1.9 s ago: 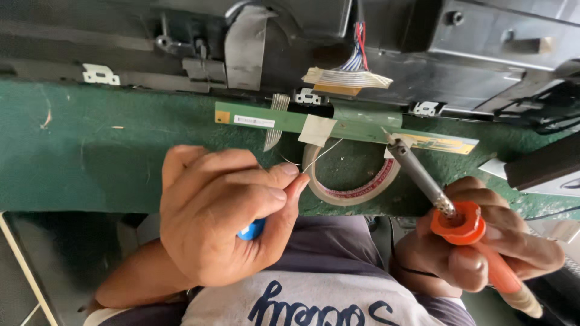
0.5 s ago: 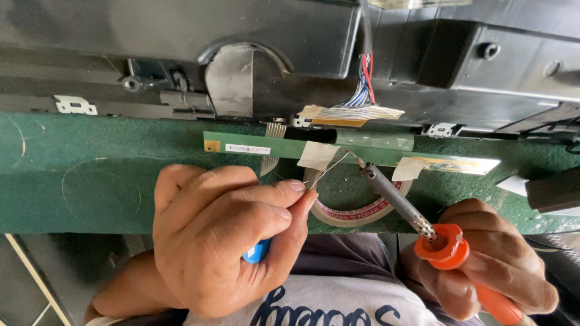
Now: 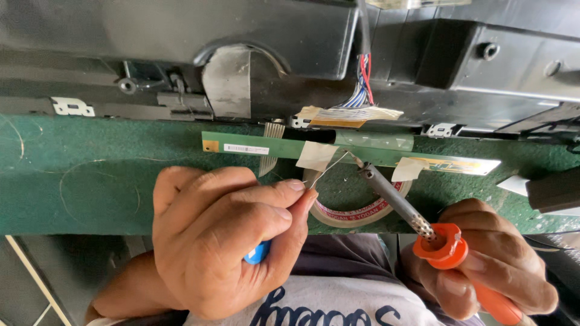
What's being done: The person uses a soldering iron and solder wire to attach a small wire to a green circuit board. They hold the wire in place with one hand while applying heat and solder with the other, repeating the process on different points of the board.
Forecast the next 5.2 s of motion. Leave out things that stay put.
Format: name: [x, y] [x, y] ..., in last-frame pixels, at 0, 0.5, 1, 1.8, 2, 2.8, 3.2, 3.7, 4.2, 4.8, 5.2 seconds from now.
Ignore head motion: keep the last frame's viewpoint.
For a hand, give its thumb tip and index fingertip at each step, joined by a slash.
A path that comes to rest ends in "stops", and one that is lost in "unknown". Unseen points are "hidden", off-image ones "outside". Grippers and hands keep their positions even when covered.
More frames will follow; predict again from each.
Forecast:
left hand: [314, 191]/[280, 217] [311, 196]/[272, 223] [311, 199]/[272, 224] [311, 200]/[272, 221] [311, 199]/[272, 222] [310, 199]/[271, 225] [309, 199]/[272, 223] stops
right hand: [466, 277]/[475, 264] [464, 279]/[476, 263] [466, 276]/[478, 264] [467, 281]/[477, 267] [466, 280]/[477, 266] [464, 281]/[474, 266] [467, 283]/[478, 266] [464, 278]/[474, 265] [462, 276]/[472, 266] [457, 270]/[474, 267] [454, 268]/[469, 265]

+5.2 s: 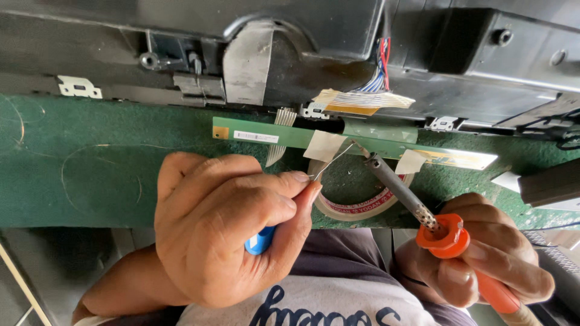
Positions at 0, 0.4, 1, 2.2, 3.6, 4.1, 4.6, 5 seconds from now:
orange-handled soldering iron: [438, 231] [437, 231] [439, 232] [437, 231] [436, 232] [435, 232] [445, 251] [463, 279]
left hand: [317, 186]/[284, 208] [316, 186]/[282, 213] [317, 187]/[284, 212] [316, 189]/[284, 211] [315, 186]/[282, 213] [315, 186]/[280, 214] [313, 187]/[282, 214] [307, 198]/[275, 222]
right hand: [460, 255]/[473, 253] [463, 257]/[475, 253] [467, 263]/[475, 254] [465, 257]/[472, 252] [459, 255]/[472, 254] [463, 259]/[472, 256] [479, 289]/[481, 273] [415, 250]/[502, 309]

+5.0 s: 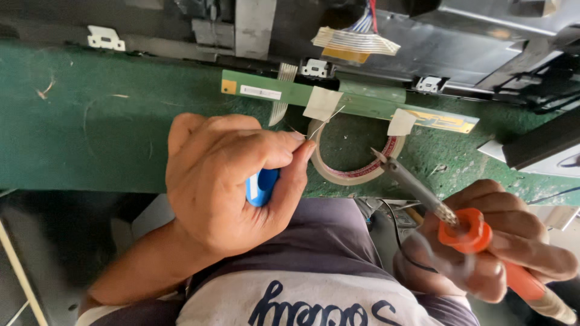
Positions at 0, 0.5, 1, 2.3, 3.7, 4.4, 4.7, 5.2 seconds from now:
orange-handled soldering iron: [458, 225] [441, 190] [437, 188] [432, 185] stops
left hand: [310, 143]/[282, 159] [316, 135]/[290, 148] [321, 134]/[291, 144] [317, 137]/[287, 145] stops
right hand: [412, 210]/[494, 239] [466, 208]/[482, 208] [461, 202]/[473, 202] [464, 205]/[468, 200] [464, 204]/[471, 201] [467, 208]/[471, 202] [464, 205]/[469, 201] [463, 204]/[471, 201]

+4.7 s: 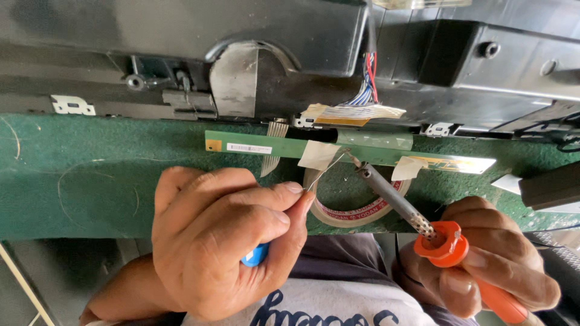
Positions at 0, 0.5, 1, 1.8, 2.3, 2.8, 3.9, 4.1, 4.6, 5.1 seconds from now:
orange-handled soldering iron: [435, 239] [435, 240] [436, 240] [436, 240] [438, 242] [446, 250] outside outside outside outside
blue spool of solder wire: [256, 254] [254, 255] [255, 255] [254, 255] [255, 255] [252, 258] outside outside outside hidden
left hand: [311, 197]/[275, 220] [311, 196]/[275, 219] [311, 198]/[276, 220] [311, 199]/[276, 219] [312, 199]/[275, 220] [306, 204]/[268, 230] outside outside outside outside
right hand: [470, 269]/[475, 259] [468, 268]/[478, 260] [472, 271]/[476, 260] [471, 269]/[477, 259] [474, 275]/[480, 263] [481, 273]/[491, 268] outside outside outside outside

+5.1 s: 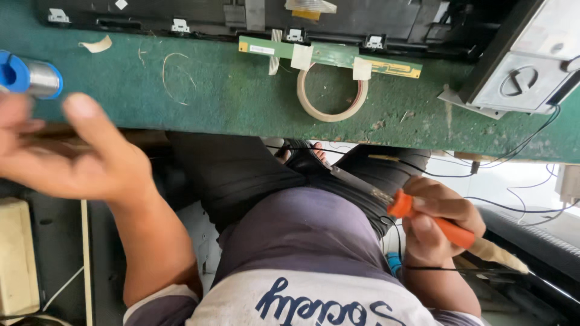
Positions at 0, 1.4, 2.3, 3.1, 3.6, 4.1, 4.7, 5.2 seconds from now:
orange-handled soldering iron: [399, 204] [351, 73] [417, 80] [413, 130] [411, 131] [410, 129] [405, 114] [405, 114]
thin copper wire: [172, 54] [226, 84] hidden [208, 80] stops
left hand: [78, 90]/[52, 103] [296, 116]/[300, 110] [307, 49]/[306, 49] [313, 58]/[309, 48] [308, 52]/[308, 47] [309, 46]/[311, 42] [313, 46]/[312, 45] [313, 42]/[308, 50]
right hand: [420, 213]/[419, 205] [313, 122]/[345, 117] [432, 125]/[432, 103] [427, 131]/[426, 144] [423, 140]/[419, 140] [432, 128]/[435, 137] [422, 108]/[436, 118] [425, 107]/[432, 121]

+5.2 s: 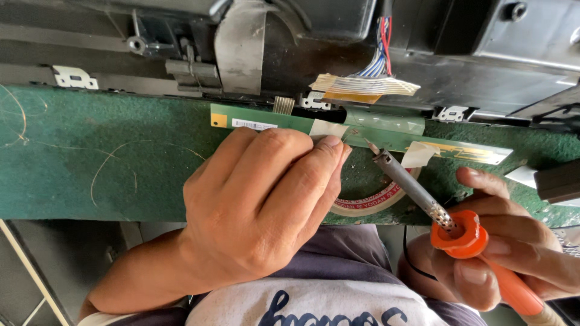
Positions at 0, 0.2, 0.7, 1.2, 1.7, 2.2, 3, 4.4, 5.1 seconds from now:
right hand: [493, 258]/[490, 248] [488, 241]/[494, 246] [497, 255]/[493, 249] [498, 256]/[497, 246] [492, 262]/[494, 240] [481, 243]/[486, 236] [462, 266]/[479, 227] [488, 250]/[488, 230] [491, 263]/[497, 234]

